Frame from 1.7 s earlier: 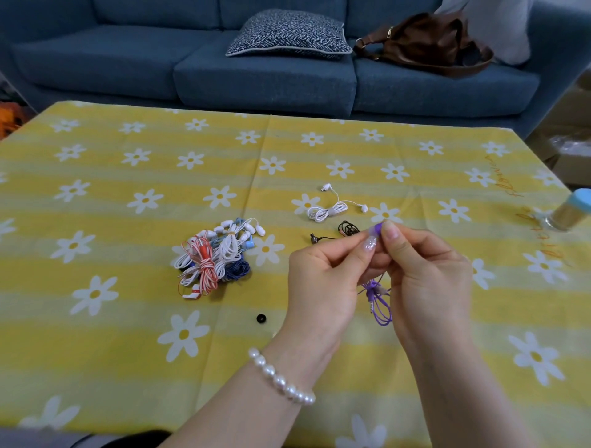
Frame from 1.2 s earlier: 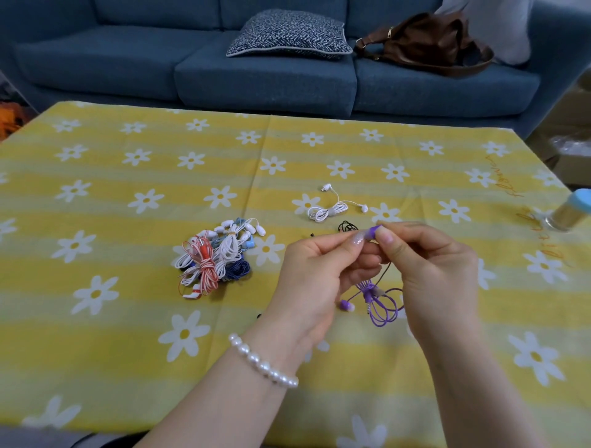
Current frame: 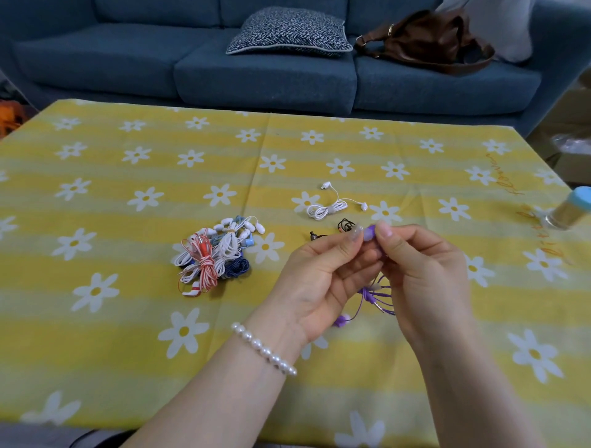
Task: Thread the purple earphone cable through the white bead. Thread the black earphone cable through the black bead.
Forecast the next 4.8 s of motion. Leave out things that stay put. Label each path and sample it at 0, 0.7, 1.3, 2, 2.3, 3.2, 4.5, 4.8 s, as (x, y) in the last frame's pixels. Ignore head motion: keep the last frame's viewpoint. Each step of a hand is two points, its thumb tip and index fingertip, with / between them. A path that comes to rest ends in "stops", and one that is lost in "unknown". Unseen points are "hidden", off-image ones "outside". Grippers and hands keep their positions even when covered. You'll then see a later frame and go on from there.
purple earphones: (374, 296) (378, 298) (377, 305) (397, 276) (382, 261) (243, 205) (254, 225) (254, 225)
black earphones: (345, 225) (345, 225) (345, 225) (345, 225) (345, 225) (349, 237) (369, 230) (361, 256)
left hand: (367, 236)/(384, 238) (366, 232)/(387, 232) (371, 241)/(389, 239) (413, 313)/(399, 247) (387, 274)/(393, 245) (262, 228)/(262, 220) (333, 245)/(344, 237) (343, 253)/(350, 242)
right hand: (379, 229)/(369, 239) (380, 220)/(371, 233) (377, 226)/(371, 236) (444, 196)/(417, 201) (442, 209)/(439, 210) (356, 255)/(350, 233) (382, 238)/(382, 239) (372, 261)/(367, 258)

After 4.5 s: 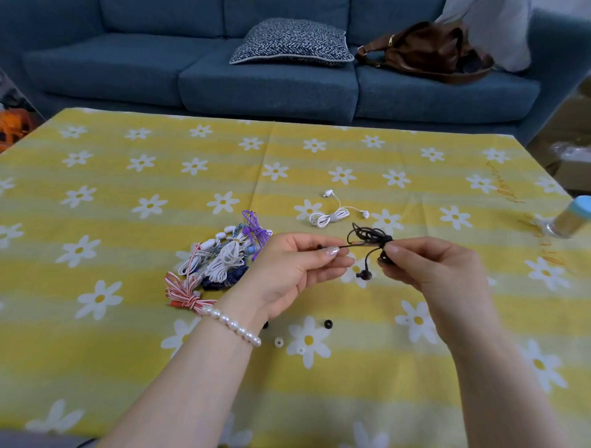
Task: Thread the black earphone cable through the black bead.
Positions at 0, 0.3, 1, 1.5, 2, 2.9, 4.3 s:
black earphones: (371, 240) (363, 266) (374, 302) (394, 284) (400, 285) (375, 293) (373, 296)
black bead (ear tip): (328, 324) (328, 324) (328, 324) (328, 324) (338, 302) (364, 243) (366, 242)
left hand: (335, 255)/(347, 247) (345, 262)/(352, 251) (358, 253)/(359, 258) (330, 290)/(342, 289) (336, 316)/(337, 313) (360, 250)/(370, 246) (365, 249)/(373, 244)
right hand: (385, 248)/(384, 249) (374, 270)/(370, 267) (349, 273)/(354, 259) (396, 231)/(398, 236) (402, 231)/(403, 237) (369, 240)/(367, 242) (372, 234)/(370, 246)

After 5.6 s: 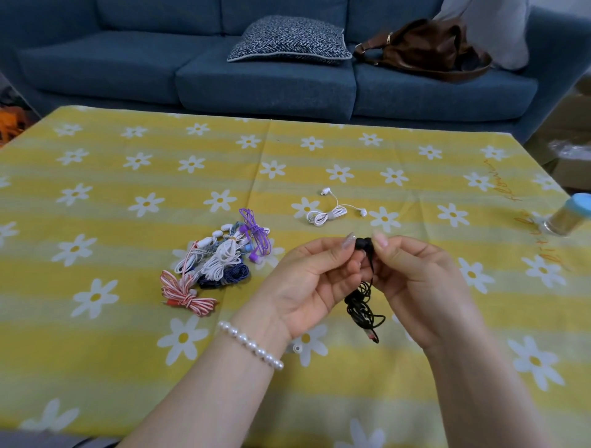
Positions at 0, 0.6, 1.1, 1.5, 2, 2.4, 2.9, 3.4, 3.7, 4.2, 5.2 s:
black earphones: (361, 305) (360, 298) (360, 304) (357, 301) (359, 296) (368, 263) (371, 244) (358, 239) (349, 253) (337, 263) (334, 292)
black bead (ear tip): (359, 244) (359, 239) (356, 247) (357, 237) (370, 229) (422, 204) (436, 205) (435, 209) (399, 226) (375, 251) (314, 315)
left hand: (359, 245)/(363, 251) (359, 241)/(359, 247) (357, 247)/(360, 256) (350, 236)/(362, 246) (334, 223)/(344, 248) (354, 277)/(378, 275) (382, 297)/(393, 274) (340, 241)/(356, 239) (325, 237)/(336, 237) (339, 232)/(317, 217) (352, 269)/(334, 238)
right hand: (378, 241)/(362, 258) (370, 238)/(364, 261) (365, 240)/(362, 266) (369, 234)/(370, 261) (383, 228)/(382, 249) (431, 208)/(414, 213) (439, 209)/(425, 211) (438, 211)/(429, 215) (404, 224)/(392, 229) (386, 244)/(372, 255) (338, 243)/(340, 240)

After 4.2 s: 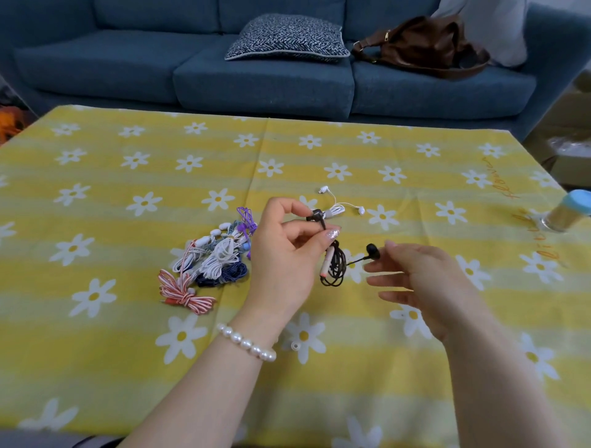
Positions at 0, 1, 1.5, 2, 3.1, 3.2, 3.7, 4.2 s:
black earphones: (333, 260) (331, 289) (355, 280) (354, 277) (344, 277) stops
black bead (ear tip): (371, 248) (311, 313) (341, 318) (339, 310) (325, 299) (325, 309) (330, 302) (332, 294)
black bead (ear tip): hidden hidden (258, 322) hidden (347, 232) (347, 232) (351, 232) (351, 231)
left hand: (336, 230)/(314, 214) (349, 266)/(331, 235) (261, 312)/(266, 305) (282, 290)/(290, 291) (343, 240)/(352, 235) (343, 240)/(353, 235) (347, 244)/(358, 233) (353, 244)/(360, 230)
right hand: (383, 242)/(369, 253) (334, 240)/(336, 237) (366, 232)/(364, 228) (365, 236)/(364, 235) (354, 231)/(358, 219) (354, 232)/(356, 221) (358, 230)/(362, 223) (356, 230)/(361, 226)

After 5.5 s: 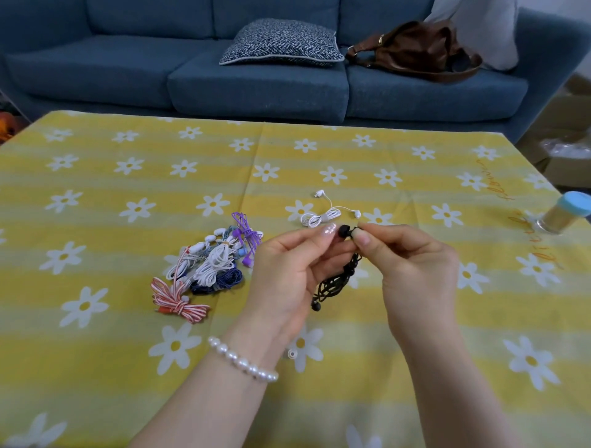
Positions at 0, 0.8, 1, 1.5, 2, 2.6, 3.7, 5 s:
black earphones: (336, 280) (347, 279) (343, 284) (349, 282) (348, 287) (341, 295) (344, 286) (340, 293)
black bead (ear tip): (316, 305) (341, 302) (332, 310) (335, 310) (338, 310) (337, 329) (330, 319) hidden
black bead (ear tip): (344, 231) (347, 232) (346, 232) (349, 235) (349, 236) (344, 231) (341, 234) (339, 245)
left hand: (337, 231)/(349, 228) (348, 243)/(356, 229) (347, 244)/(353, 228) (350, 245)/(355, 227) (345, 243)/(357, 228) (348, 247)/(357, 239) (338, 241)/(349, 237) (338, 244)/(346, 251)
right hand: (351, 233)/(357, 228) (352, 231)/(360, 227) (351, 231)/(360, 231) (350, 232)/(357, 236) (350, 238)/(356, 237) (346, 236)/(351, 237) (347, 239)/(346, 223) (342, 250)/(342, 237)

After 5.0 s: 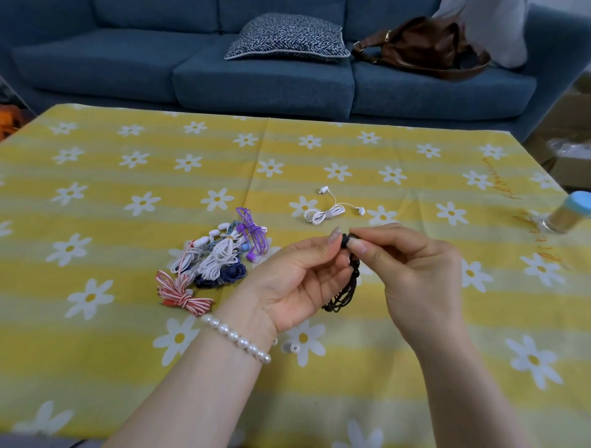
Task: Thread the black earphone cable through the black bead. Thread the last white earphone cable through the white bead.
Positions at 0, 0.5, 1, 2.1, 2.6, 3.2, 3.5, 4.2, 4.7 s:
black earphones: (344, 288) (338, 280) (343, 288) (353, 296) (355, 298) (355, 274) (350, 258) (275, 227) (279, 247)
black bead (ear tip): hidden hidden (329, 316) hidden (348, 324) (338, 310) (329, 291) (280, 276) (279, 273)
black bead (ear tip): (344, 240) (351, 229) (349, 232) (351, 241) (354, 240) (377, 220) (377, 214) hidden hidden
left hand: (344, 240)/(351, 246) (346, 232)/(352, 226) (348, 240)/(352, 230) (348, 246)/(355, 245) (351, 236)/(364, 246) (327, 210)/(349, 233) (364, 284)/(352, 243) (281, 241)/(268, 229) (281, 245)/(278, 238)
right hand: (347, 245)/(348, 232) (359, 233)/(358, 226) (355, 239)/(355, 231) (357, 242)/(352, 241) (361, 237)/(358, 239) (385, 224)/(377, 225) (383, 227)/(376, 219) (362, 238)/(355, 240) (354, 243)/(349, 239)

